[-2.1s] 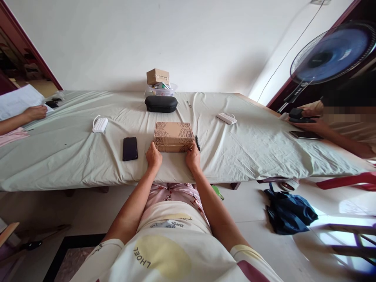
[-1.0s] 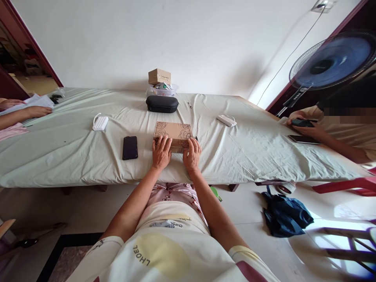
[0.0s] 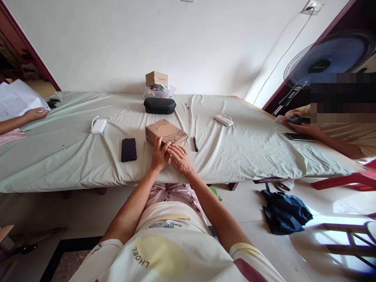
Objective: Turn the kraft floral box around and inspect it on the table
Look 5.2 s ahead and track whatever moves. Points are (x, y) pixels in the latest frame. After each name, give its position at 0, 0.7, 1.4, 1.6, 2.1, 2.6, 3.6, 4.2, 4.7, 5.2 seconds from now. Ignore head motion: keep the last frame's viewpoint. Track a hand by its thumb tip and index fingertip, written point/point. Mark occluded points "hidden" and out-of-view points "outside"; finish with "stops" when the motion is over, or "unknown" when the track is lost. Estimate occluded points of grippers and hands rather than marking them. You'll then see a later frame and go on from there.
left hand: (170, 151)/(169, 142) (164, 148)/(166, 141) (158, 146)/(156, 137) (158, 147)/(157, 137) (161, 152)/(156, 143) (167, 149)/(154, 137) (166, 147)/(165, 137) (167, 148)/(167, 138) (162, 150)/(160, 140) (159, 151)/(161, 144)
right hand: (171, 156)/(165, 150) (182, 150)/(181, 140) (183, 151)/(184, 139) (182, 152)/(185, 139) (179, 154)/(184, 139) (178, 152)/(188, 139) (181, 148)/(186, 143) (179, 151)/(185, 138) (173, 153)/(177, 149) (178, 151)/(189, 138)

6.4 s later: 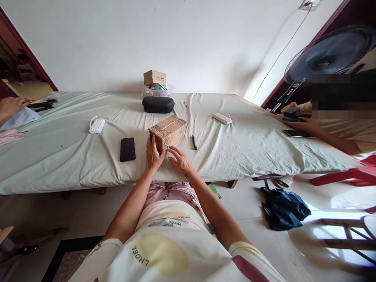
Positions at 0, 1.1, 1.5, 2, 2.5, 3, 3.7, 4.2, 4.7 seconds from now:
left hand: (166, 148)/(154, 135) (164, 148)/(160, 137) (161, 147)/(156, 136) (158, 148)/(154, 137) (156, 151)/(154, 142) (156, 145)/(153, 141) (156, 144)/(150, 139) (167, 151)/(169, 140) (165, 151)/(169, 140)
right hand: (169, 157)/(166, 148) (185, 140)/(190, 128) (186, 145)/(193, 132) (182, 151)/(187, 138) (181, 150)/(187, 138) (187, 145)/(191, 137) (189, 145)/(188, 139) (170, 152)/(166, 143) (183, 147)/(183, 138)

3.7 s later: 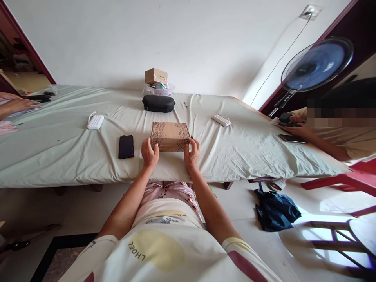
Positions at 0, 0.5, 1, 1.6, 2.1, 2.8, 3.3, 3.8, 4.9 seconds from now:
left hand: (155, 143)/(149, 137) (166, 150)/(168, 139) (164, 150)/(168, 139) (158, 146)/(155, 135) (154, 147)/(149, 135) (152, 146)/(150, 139) (161, 149)/(150, 138) (166, 148)/(148, 135) (151, 143)/(151, 142)
right hand: (188, 144)/(187, 139) (169, 151)/(166, 141) (182, 147)/(182, 138) (183, 148)/(183, 136) (185, 147)/(190, 135) (183, 150)/(186, 139) (179, 151)/(187, 140) (175, 147)/(189, 136) (189, 140)/(187, 141)

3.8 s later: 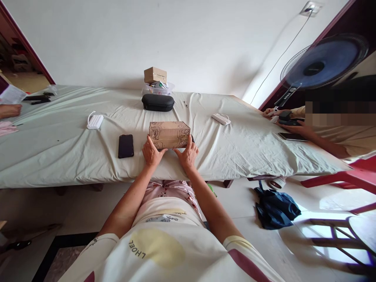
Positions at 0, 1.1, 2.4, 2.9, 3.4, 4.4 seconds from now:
left hand: (166, 148)/(147, 134) (151, 143)/(151, 141) (153, 141)/(152, 141) (156, 142)/(156, 138) (161, 144)/(159, 136) (159, 147)/(159, 136)
right hand: (175, 146)/(189, 135) (189, 139)/(187, 140) (191, 143)/(189, 143) (190, 143)/(188, 143) (188, 144)/(188, 139) (184, 148)/(183, 136)

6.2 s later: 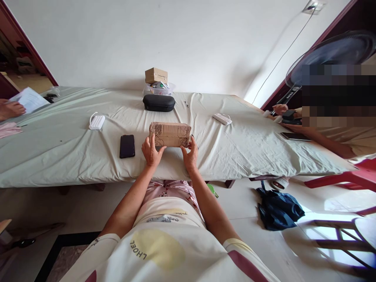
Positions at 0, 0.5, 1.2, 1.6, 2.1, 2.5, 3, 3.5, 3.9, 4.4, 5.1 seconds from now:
left hand: (165, 145)/(153, 134) (159, 140)/(155, 136) (163, 131)/(157, 127) (168, 129)/(156, 126) (156, 137)/(151, 134) (154, 145)/(152, 137) (161, 144)/(153, 139) (160, 140)/(150, 134) (160, 138)/(148, 130) (161, 134)/(157, 125) (161, 134)/(158, 127)
right hand: (182, 145)/(191, 136) (195, 142)/(193, 138) (186, 128)/(188, 129) (179, 128)/(187, 128) (188, 134)/(188, 131) (186, 147)/(184, 142) (182, 146)/(185, 143) (185, 148)/(186, 142) (188, 149)/(187, 141) (190, 146)/(192, 138) (187, 148)/(186, 143)

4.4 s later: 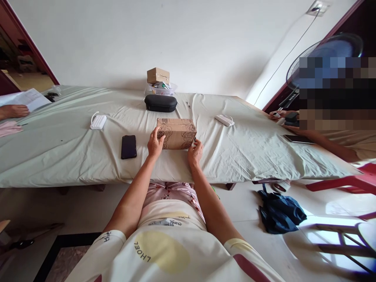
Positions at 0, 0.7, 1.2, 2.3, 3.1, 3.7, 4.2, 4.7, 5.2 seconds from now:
black pen: (196, 142) (195, 142) (200, 145) (163, 143) (204, 126) (194, 142) (194, 141) (195, 144) (192, 145)
black smartphone: (129, 146) (129, 146) (129, 146) (129, 146) (129, 146) (128, 144) (129, 143) (136, 147) (161, 141)
left hand: (163, 135)/(159, 126) (163, 135)/(161, 127) (163, 141)/(160, 126) (158, 139)/(160, 126) (157, 143)/(155, 128) (128, 145)/(117, 141) (136, 151)/(120, 148) (141, 157)/(128, 149) (170, 157)/(149, 146)
right hand: (193, 147)/(194, 140) (189, 149)/(188, 145) (195, 147)/(198, 145) (169, 149)/(165, 147) (200, 135)/(201, 128) (191, 144)/(190, 141) (198, 144)/(197, 138) (198, 148)/(198, 142) (172, 161)/(167, 158)

